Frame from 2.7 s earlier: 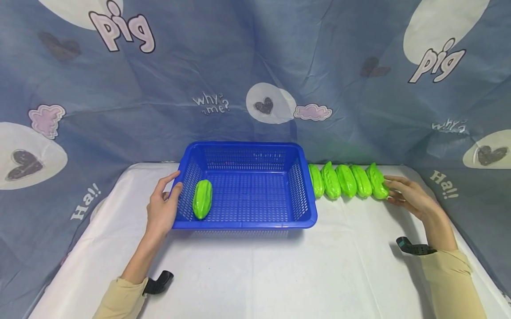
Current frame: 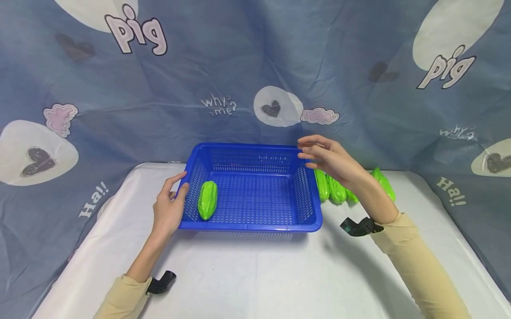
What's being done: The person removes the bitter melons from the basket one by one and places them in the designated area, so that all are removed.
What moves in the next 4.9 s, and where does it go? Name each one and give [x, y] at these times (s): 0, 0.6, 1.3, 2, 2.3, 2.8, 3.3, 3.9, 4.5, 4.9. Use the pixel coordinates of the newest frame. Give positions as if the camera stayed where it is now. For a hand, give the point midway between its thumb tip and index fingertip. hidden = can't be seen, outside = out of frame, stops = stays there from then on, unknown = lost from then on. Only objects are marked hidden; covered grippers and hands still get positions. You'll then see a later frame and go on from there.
right hand: [296, 146] [263, 139] [226, 159] [213, 178] [208, 186] [207, 190] [207, 192] [204, 194] [205, 193] [206, 187]

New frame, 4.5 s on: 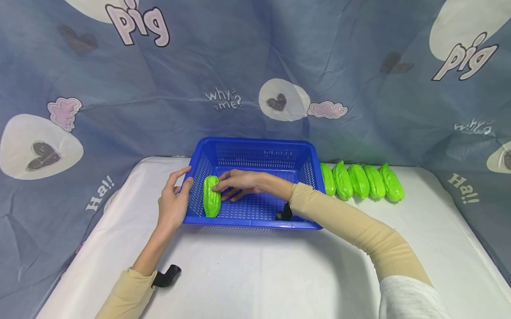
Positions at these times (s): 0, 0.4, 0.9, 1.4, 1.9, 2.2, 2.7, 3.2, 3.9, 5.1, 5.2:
green bitter melon: [212, 196] [216, 193] [219, 183] [221, 166] [242, 159] [266, 160] [308, 162] [351, 159] [396, 160] [408, 183] [408, 184]
right hand: [209, 188] [210, 182] [212, 171] [217, 153] [239, 144] [263, 145] [305, 149] [349, 148] [397, 149] [408, 172] [407, 174]

